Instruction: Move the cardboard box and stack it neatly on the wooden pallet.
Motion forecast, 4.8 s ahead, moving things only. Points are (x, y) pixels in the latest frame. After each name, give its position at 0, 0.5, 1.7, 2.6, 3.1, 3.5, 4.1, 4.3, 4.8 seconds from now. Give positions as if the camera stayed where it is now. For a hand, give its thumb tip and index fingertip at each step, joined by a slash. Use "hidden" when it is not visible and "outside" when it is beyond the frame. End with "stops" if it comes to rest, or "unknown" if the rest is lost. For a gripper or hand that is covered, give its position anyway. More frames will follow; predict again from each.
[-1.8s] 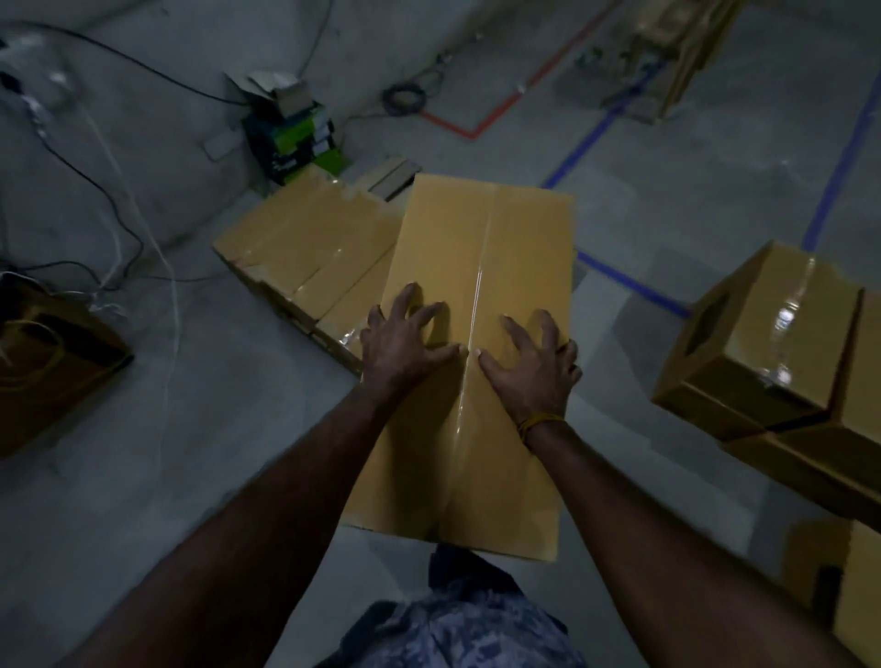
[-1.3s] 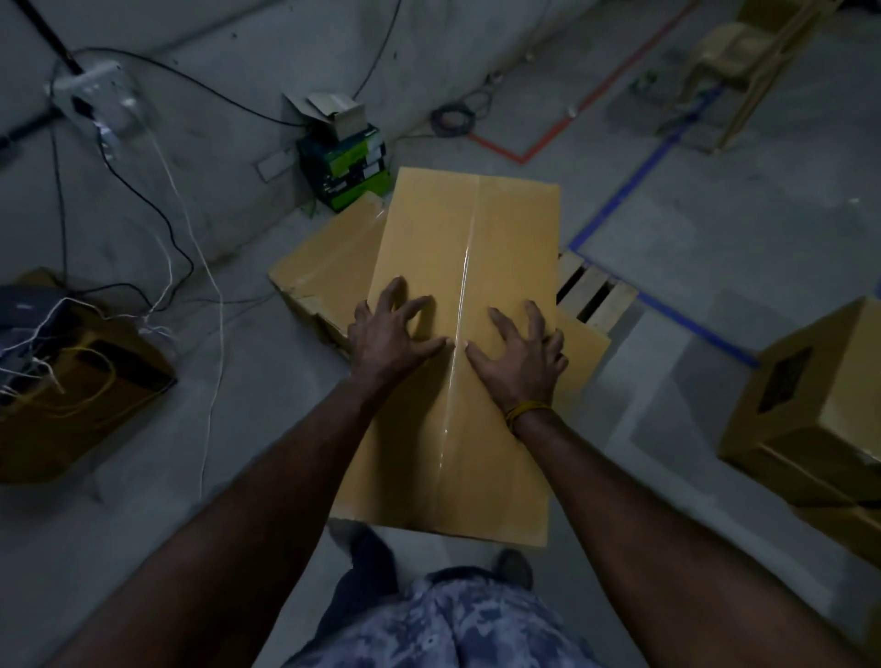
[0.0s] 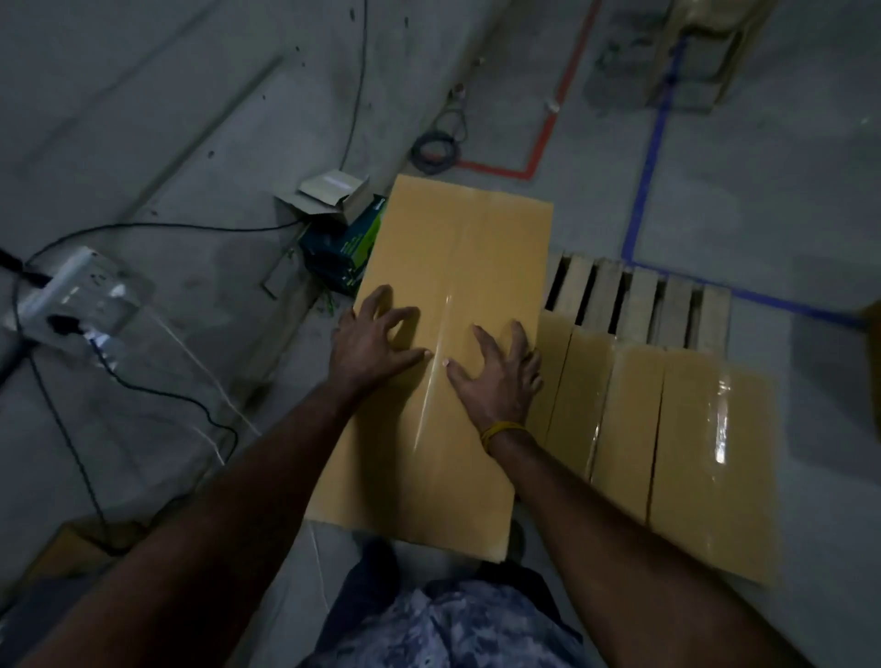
taped brown cardboard box: (438, 358) (366, 325) (405, 332) (400, 351) (400, 351) hidden hidden hidden hidden
left hand: (427, 354)/(408, 308) (354, 322)/(351, 289) (393, 343)/(391, 310) (495, 486)/(505, 425) outside/(781, 620) outside outside outside outside
right hand: (448, 362)/(477, 330) (368, 330)/(395, 307) (410, 350)/(429, 325) (524, 510)/(566, 461) outside outside outside outside outside

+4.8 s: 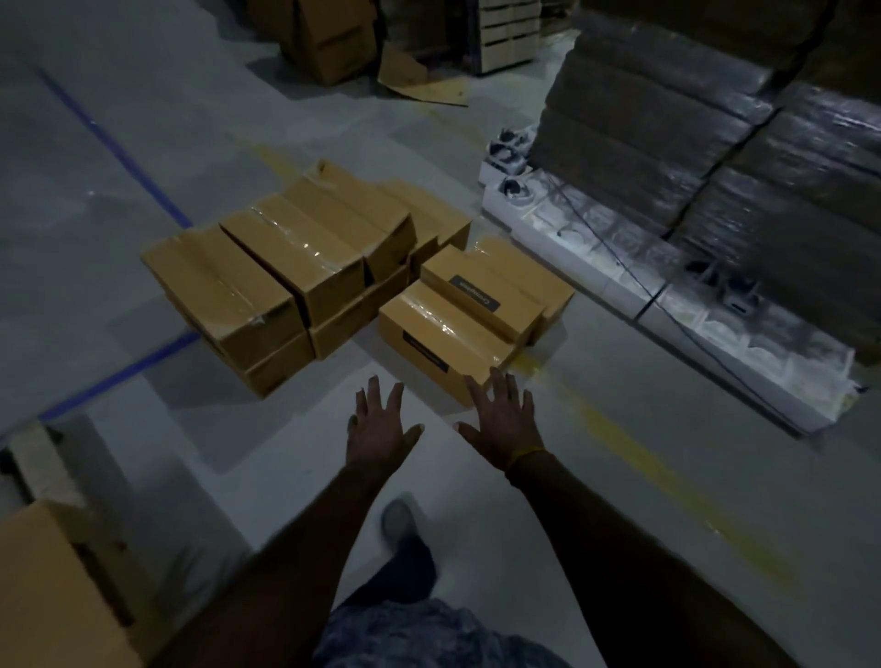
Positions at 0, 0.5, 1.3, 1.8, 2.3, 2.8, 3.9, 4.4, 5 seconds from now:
taped brown cardboard box: (443, 337) (443, 337) (443, 337) (449, 340) (445, 343) (442, 343) (395, 308) (366, 425) outside
left hand: (419, 424)/(395, 382) (445, 312)/(423, 285) (468, 296)/(446, 294) (458, 345)/(439, 326) (454, 349)/(431, 332) (443, 331)/(424, 327) (400, 305)/(361, 290) (374, 439)/(315, 427) outside
right hand: (457, 418)/(473, 370) (491, 308)/(494, 274) (484, 293)/(477, 278) (469, 327)/(459, 314) (460, 331)/(448, 312) (451, 327)/(443, 313) (408, 288)/(399, 256) (378, 408)/(359, 363) outside

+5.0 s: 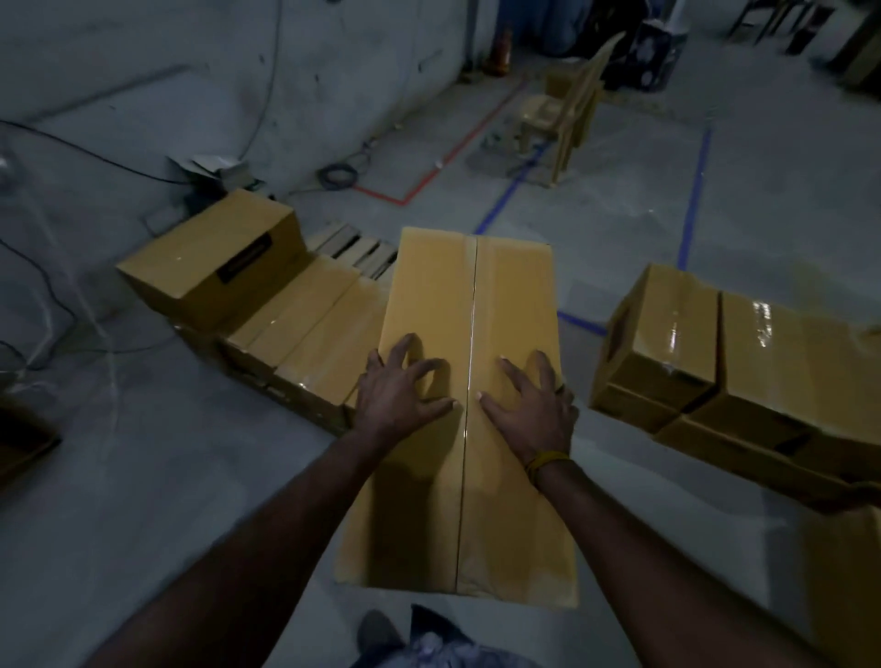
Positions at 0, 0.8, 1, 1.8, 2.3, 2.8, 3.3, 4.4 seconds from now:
taped brown cardboard box: (465, 406) (336, 296) (324, 280) (277, 272) (278, 293) (293, 289) stops
left hand: (454, 407)/(439, 362) (317, 268)/(312, 244) (304, 244)/(302, 224) (249, 234)/(259, 225) (247, 266)/(260, 249) (241, 253)/(254, 235) (230, 281)/(250, 249) (422, 380)/(455, 345)
right hand: (480, 395)/(504, 361) (335, 264)/(358, 247) (323, 243)/(347, 229) (260, 245)/(288, 235) (262, 275)/(289, 258) (261, 257)/(284, 243) (245, 276)/(275, 254) (427, 406)/(476, 394)

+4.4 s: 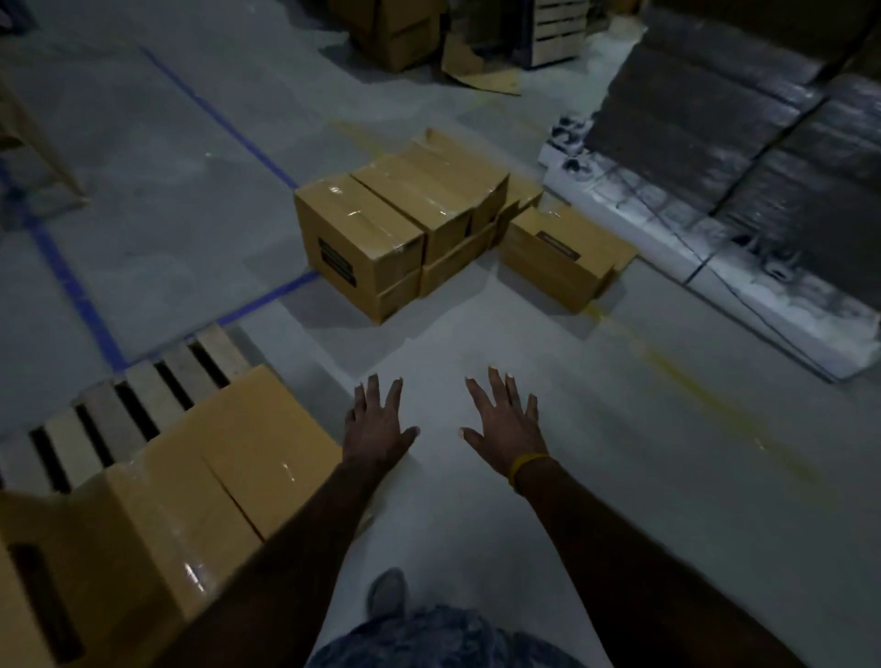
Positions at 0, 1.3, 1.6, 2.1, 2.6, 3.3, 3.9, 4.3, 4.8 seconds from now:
taped brown cardboard box: (553, 259) (553, 259) (553, 259) (553, 259) (553, 259) (551, 264) (543, 269) (530, 287) (522, 296)
left hand: (416, 425)/(393, 376) (623, 263)/(600, 235) (618, 223)/(596, 202) (611, 195)/(590, 179) (616, 190)/(595, 180) (587, 241)/(575, 230) (568, 237)/(554, 240) (548, 254)/(529, 264) (545, 275)/(525, 273)
right hand: (462, 425)/(473, 373) (643, 262)/(650, 233) (644, 226)/(649, 199) (633, 191)/(634, 170) (624, 188)/(620, 174) (581, 242)/(578, 232) (571, 248)/(565, 243) (561, 266)/(553, 256) (551, 276)/(541, 263)

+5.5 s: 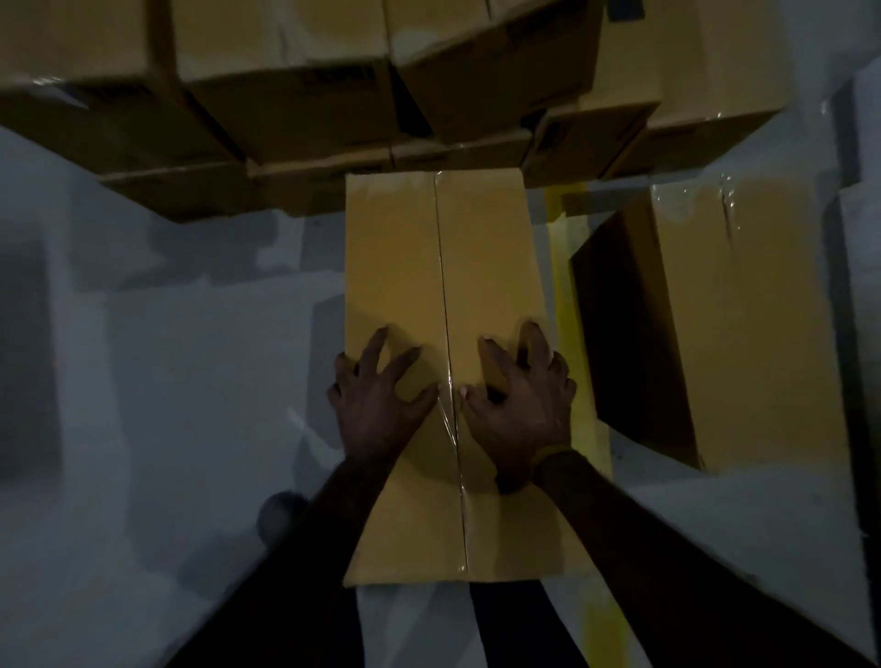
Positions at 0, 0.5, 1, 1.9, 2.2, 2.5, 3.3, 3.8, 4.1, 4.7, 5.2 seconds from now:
taped brown cardboard box: (452, 372) (239, 411) outside outside outside outside outside outside outside outside outside
left hand: (439, 386)/(413, 351) outside unknown
right hand: (466, 388)/(489, 338) outside/(59, 443) unknown

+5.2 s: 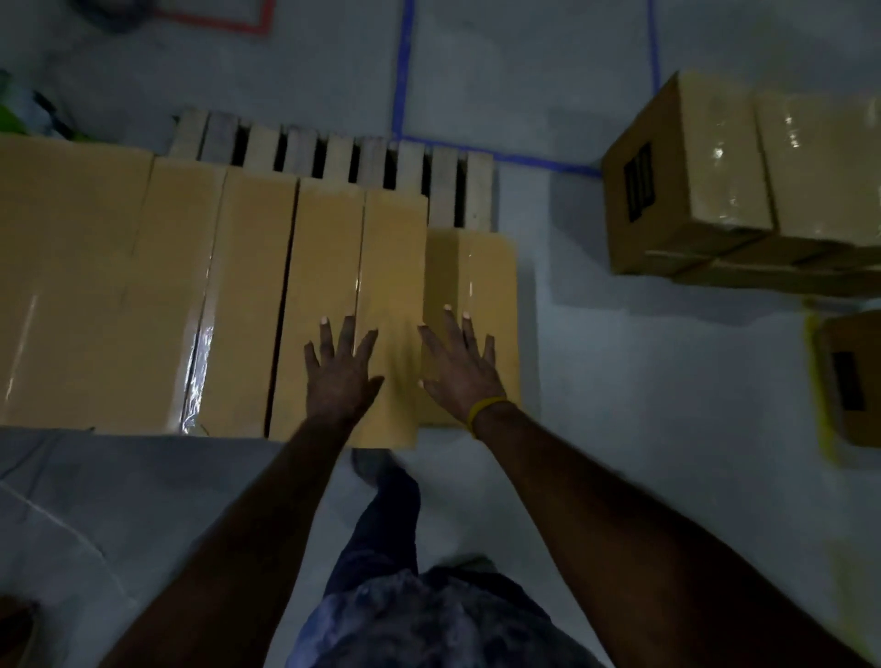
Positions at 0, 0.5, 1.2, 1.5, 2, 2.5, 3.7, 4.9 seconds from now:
taped brown cardboard box: (851, 379) (851, 379) (851, 379) (851, 379) (851, 379) (851, 379) (851, 379) (876, 389)
left hand: (382, 377)/(369, 327) (554, 492)/(545, 427) (820, 526)/(834, 464) outside outside outside outside outside
right hand: (426, 379)/(426, 321) (593, 502)/(615, 435) outside outside outside outside outside outside

